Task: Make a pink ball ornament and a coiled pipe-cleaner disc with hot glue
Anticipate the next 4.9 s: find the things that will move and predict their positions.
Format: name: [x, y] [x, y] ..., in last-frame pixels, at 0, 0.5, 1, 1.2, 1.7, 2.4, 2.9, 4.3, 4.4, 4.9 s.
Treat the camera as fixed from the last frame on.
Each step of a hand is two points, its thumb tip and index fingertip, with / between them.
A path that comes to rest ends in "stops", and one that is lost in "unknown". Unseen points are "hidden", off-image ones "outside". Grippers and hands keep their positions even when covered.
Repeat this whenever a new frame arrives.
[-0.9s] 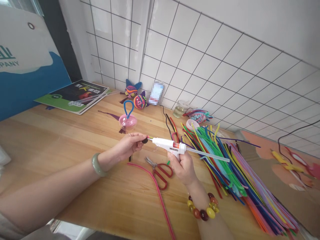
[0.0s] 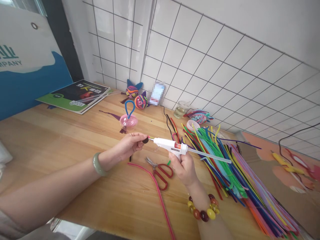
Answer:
white hot glue gun: [172, 147] [171, 147] [178, 144] [181, 142] [179, 144] [170, 145] [164, 149] stops
dark coiled pipe-cleaner disc: [146, 140] [146, 140] [146, 141] [146, 141] [146, 140] [146, 138] [150, 147] [154, 158] stops
left hand: [147, 137]/[147, 139] [147, 137]/[147, 139] [148, 138]/[148, 140] [148, 138]/[148, 140] [147, 137]/[148, 139] [147, 135]/[148, 138] [154, 142]/[151, 148] [159, 155]/[158, 158] stops
right hand: [171, 155]/[168, 148] [170, 155]/[169, 156] unknown

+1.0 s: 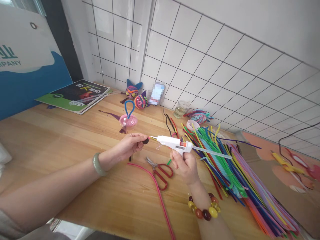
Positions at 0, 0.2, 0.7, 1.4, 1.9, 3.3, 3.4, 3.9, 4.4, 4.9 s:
white hot glue gun: [178, 144] [181, 142] [179, 144] [170, 145] [163, 149] stops
dark coiled pipe-cleaner disc: [146, 141] [146, 141] [146, 139] [146, 138] [150, 147] [154, 158] stops
left hand: [148, 138]/[148, 140] [148, 138]/[148, 140] [147, 137]/[148, 138] [147, 134]/[147, 138] [153, 142]/[151, 148] [159, 154]/[158, 158] stops

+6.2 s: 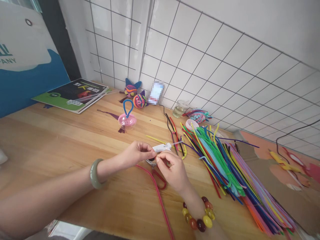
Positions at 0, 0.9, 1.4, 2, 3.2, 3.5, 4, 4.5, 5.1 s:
dark coiled pipe-cleaner disc: [153, 158] [152, 158] [152, 158] [152, 158] [151, 158] [150, 157] [150, 153] [150, 151] [154, 152]
left hand: [158, 154]/[156, 158] [158, 154]/[156, 158] [158, 154]/[156, 158] [158, 154]/[156, 159] [157, 154]/[155, 158] [157, 153]/[155, 157] [154, 148]/[152, 153] stops
right hand: [159, 158]/[157, 163] [159, 158]/[156, 164] [158, 159]/[156, 164] [158, 159]/[156, 164] [157, 158]/[157, 164] [157, 157]/[159, 165] [161, 157]/[154, 152] [156, 160]/[151, 150] [156, 157]/[155, 151]

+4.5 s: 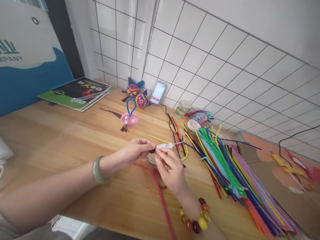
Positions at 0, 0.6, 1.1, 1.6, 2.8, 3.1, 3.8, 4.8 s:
dark coiled pipe-cleaner disc: [153, 150] [156, 151] [158, 150] [159, 150] [158, 150] [159, 149] [159, 149] [156, 152]
left hand: [156, 145]/[153, 151] [157, 146]/[154, 153] [154, 141]/[158, 149] [160, 151]/[161, 150] [157, 146]/[154, 155] [157, 147]/[157, 154] [160, 150]/[160, 154] [160, 147]/[156, 154]
right hand: [159, 159]/[154, 149] [158, 156]/[157, 150] [162, 154]/[161, 148] [162, 153]/[161, 147] [162, 153]/[161, 147] [163, 153]/[161, 147] [163, 153]/[161, 146] [160, 154]/[158, 148]

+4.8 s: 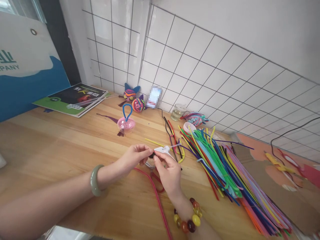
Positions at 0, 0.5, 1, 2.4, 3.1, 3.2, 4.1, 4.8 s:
dark coiled pipe-cleaner disc: [152, 155] [152, 155] [153, 157] [151, 153] [148, 148] [147, 146] [151, 150] [150, 150]
left hand: [155, 150]/[152, 157] [154, 150]/[151, 156] [157, 152]/[154, 158] [154, 149]/[152, 153] [150, 144]/[149, 149] [149, 143]/[148, 149] [150, 143]/[153, 150] [152, 147]/[153, 150]
right hand: [156, 157]/[154, 152] [155, 157]/[154, 152] [158, 155]/[153, 155] [168, 156]/[163, 151] [176, 147]/[173, 149] [177, 146]/[176, 147] [169, 149]/[166, 154] [170, 148]/[168, 154]

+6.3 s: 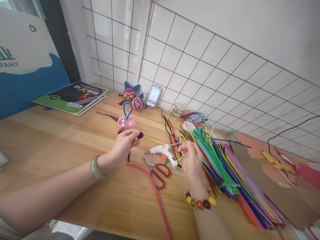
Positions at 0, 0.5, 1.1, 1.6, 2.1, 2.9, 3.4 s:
white hot glue gun: [163, 151] [163, 150] [156, 128] stops
dark coiled pipe-cleaner disc: [140, 135] [139, 133] [146, 143] [151, 150] [154, 155] [155, 153] [153, 146]
left hand: [141, 132]/[141, 134] [139, 130]/[139, 133] [147, 139]/[148, 142] [155, 151]/[153, 150] [157, 159]/[156, 150] [156, 152]/[156, 154] [151, 146]/[153, 148]
right hand: [186, 143]/[182, 148] [169, 155]/[171, 161] [162, 134]/[162, 136] [162, 147]/[158, 142] [160, 154]/[155, 156] [154, 157]/[152, 154] [164, 153]/[164, 161]

